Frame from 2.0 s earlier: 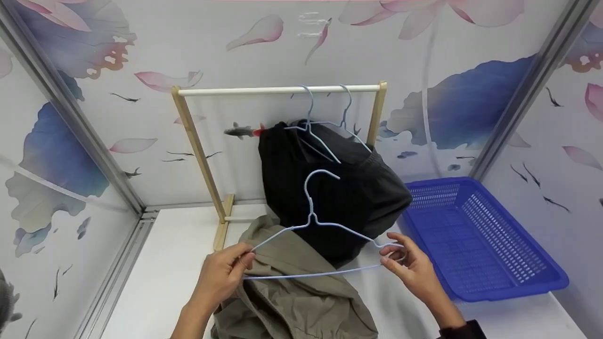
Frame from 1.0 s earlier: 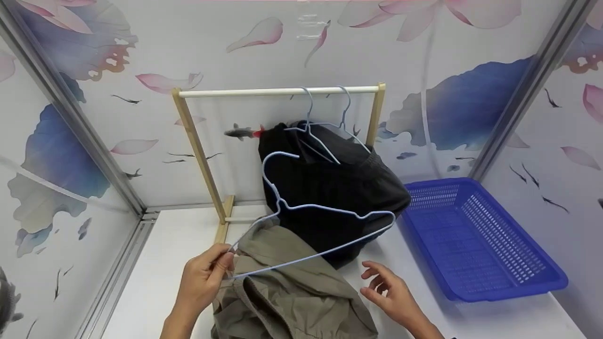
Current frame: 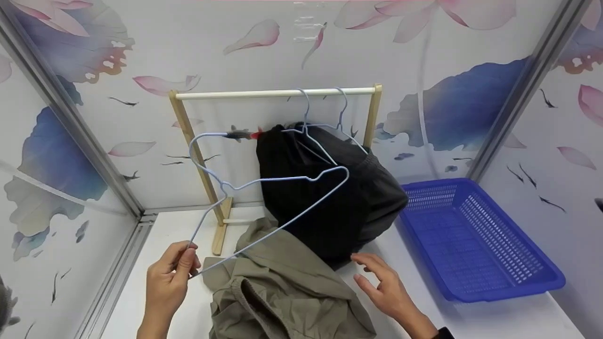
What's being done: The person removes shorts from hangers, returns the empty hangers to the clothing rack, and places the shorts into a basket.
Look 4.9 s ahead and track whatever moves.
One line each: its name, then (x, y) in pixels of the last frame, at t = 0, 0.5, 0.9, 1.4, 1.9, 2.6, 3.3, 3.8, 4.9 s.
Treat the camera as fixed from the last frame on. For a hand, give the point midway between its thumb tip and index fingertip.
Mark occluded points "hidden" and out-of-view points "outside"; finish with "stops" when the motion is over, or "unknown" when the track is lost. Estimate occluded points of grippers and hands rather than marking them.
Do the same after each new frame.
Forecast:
light blue wire hanger: (249, 205) (234, 200) (228, 199) (219, 192) (206, 182) (213, 171) (229, 164) (238, 155) (232, 146)
left hand: (201, 250) (189, 248) (187, 247) (182, 244) (174, 236) (184, 223) (211, 215) (228, 205) (230, 198)
right hand: (357, 266) (351, 263) (350, 263) (350, 259) (349, 259) (349, 261) (350, 261) (350, 261) (342, 262)

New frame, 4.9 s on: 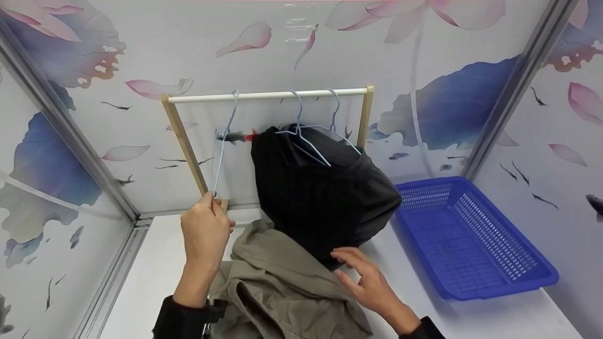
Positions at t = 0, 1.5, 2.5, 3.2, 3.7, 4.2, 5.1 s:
light blue wire hanger: (223, 149) (237, 155) (258, 160) stops
left hand: (224, 201) (246, 206) (267, 224) (257, 247) (260, 252) (265, 252) (269, 249)
right hand: (337, 262) (335, 267) (344, 262) (329, 281) (312, 294) (292, 301) (281, 306)

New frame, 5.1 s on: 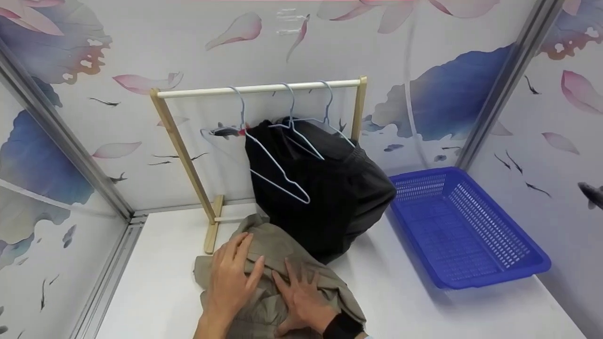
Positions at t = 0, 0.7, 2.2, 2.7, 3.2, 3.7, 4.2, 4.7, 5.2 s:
khaki shorts: (273, 281) (269, 280) (266, 284) (266, 289) (270, 291) (288, 289) (304, 283) (326, 276) (344, 264)
left hand: (265, 243) (263, 241) (261, 245) (264, 247) (260, 248) (263, 251) (275, 255) (297, 259) (316, 260)
right hand: (278, 300) (275, 289) (277, 289) (285, 299) (294, 291) (312, 276) (327, 269) (358, 262) (382, 248)

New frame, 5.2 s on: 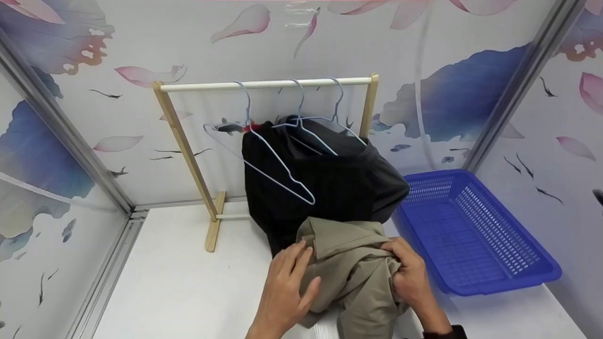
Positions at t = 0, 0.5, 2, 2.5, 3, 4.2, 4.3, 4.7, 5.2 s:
khaki shorts: (351, 268) (368, 258) (453, 214) (485, 211) (467, 233) (417, 242) (419, 243) (419, 244) (420, 250)
left hand: (320, 262) (332, 259) (349, 264) unknown
right hand: (389, 252) (414, 241) (515, 202) (547, 212) (507, 227) (434, 240) (434, 242) (430, 237) (422, 230)

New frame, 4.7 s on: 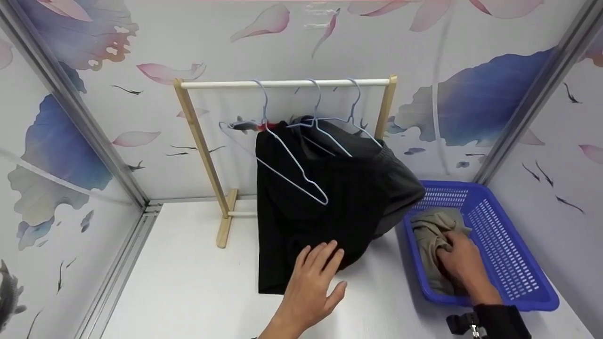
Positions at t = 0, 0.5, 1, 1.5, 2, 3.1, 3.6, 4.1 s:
left hand: (348, 265) (338, 260) (327, 247) (323, 230) (326, 222) (329, 215) (333, 217) (334, 219)
right hand: (444, 243) (436, 235) (425, 224) (413, 211) (402, 206) (379, 187) (374, 181) (366, 181)

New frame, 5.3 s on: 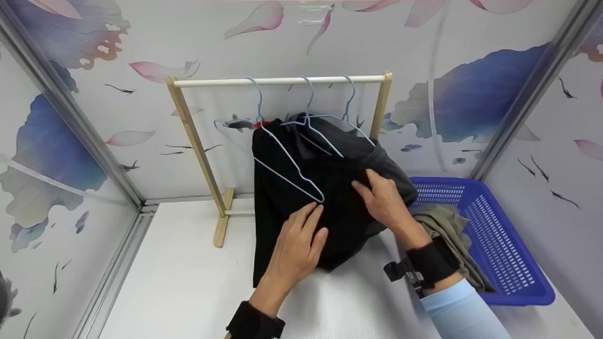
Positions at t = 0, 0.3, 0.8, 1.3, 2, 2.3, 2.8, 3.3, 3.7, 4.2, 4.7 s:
black shorts: (310, 203) (311, 203) (311, 204) (313, 204) (321, 202) (323, 202) (323, 199) (323, 198) (322, 197) (323, 203) (325, 212)
light blue wire hanger: (309, 131) (309, 132) (308, 132) (314, 133) (336, 134) (340, 135) (344, 131) (345, 128) (341, 128) (338, 137) (340, 149)
left hand: (329, 217) (326, 217) (323, 217) (322, 218) (318, 219) (314, 219) stops
right hand: (359, 183) (359, 180) (360, 174) (368, 173) (386, 177) (393, 178) (393, 176) (394, 174) (393, 175) (393, 183) (393, 192)

